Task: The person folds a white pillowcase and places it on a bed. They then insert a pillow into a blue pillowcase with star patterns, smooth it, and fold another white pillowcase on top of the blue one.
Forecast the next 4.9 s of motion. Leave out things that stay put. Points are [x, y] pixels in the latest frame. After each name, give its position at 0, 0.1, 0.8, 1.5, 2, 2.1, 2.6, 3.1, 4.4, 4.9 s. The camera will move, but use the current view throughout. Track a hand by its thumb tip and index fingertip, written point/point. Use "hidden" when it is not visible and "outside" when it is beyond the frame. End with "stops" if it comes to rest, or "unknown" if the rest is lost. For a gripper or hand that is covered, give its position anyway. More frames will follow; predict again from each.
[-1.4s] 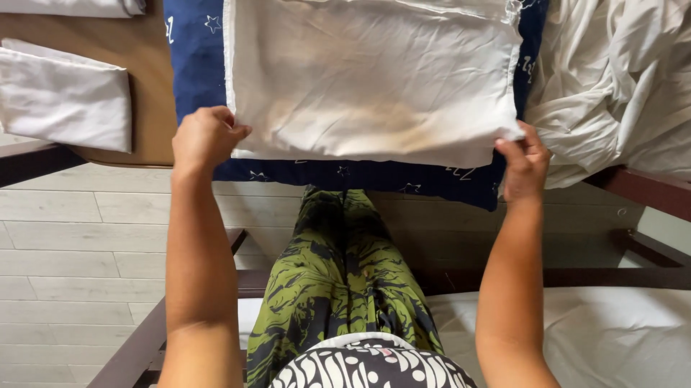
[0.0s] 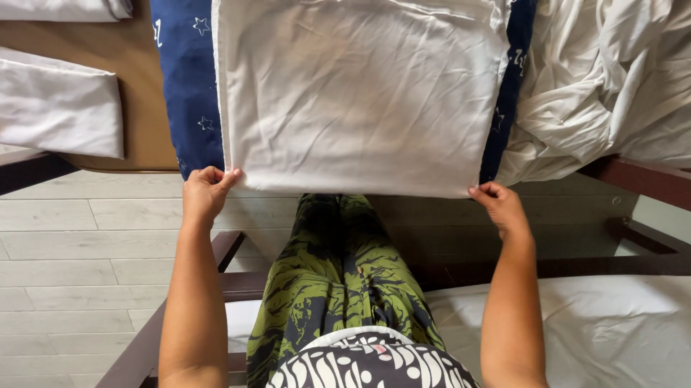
white pillowcase: [362, 92] [360, 91] [360, 91] [360, 91] [360, 91] [360, 91] [372, 92] [370, 40] [349, 81] [349, 81]
left hand: [238, 170]/[224, 179] [237, 161]/[219, 163] [280, 115]/[257, 84] [248, 107]/[224, 81] [410, 70]/[407, 32] [348, 50]/[336, 11] outside outside [462, 95]/[448, 50] [269, 75]/[238, 45]
right hand: [473, 188]/[480, 190] [478, 179]/[489, 173] [424, 113]/[448, 85] [435, 68]/[464, 38] [453, 68]/[485, 40] [453, 65]/[486, 38] [505, 22]/[511, 16] outside [422, 79]/[451, 48] [415, 86]/[448, 55]

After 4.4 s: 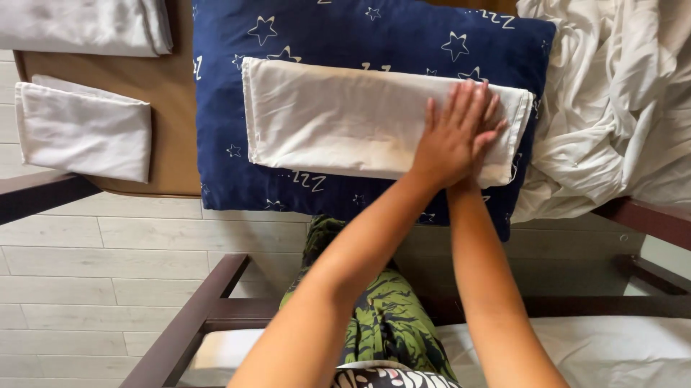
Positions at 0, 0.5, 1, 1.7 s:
left hand: [480, 131]/[467, 89] [293, 105]/[264, 76] [271, 115]/[239, 90] [420, 137]/[409, 106]
right hand: [440, 112]/[469, 85] [433, 119]/[466, 91] [293, 142]/[303, 101] [469, 131]/[499, 109]

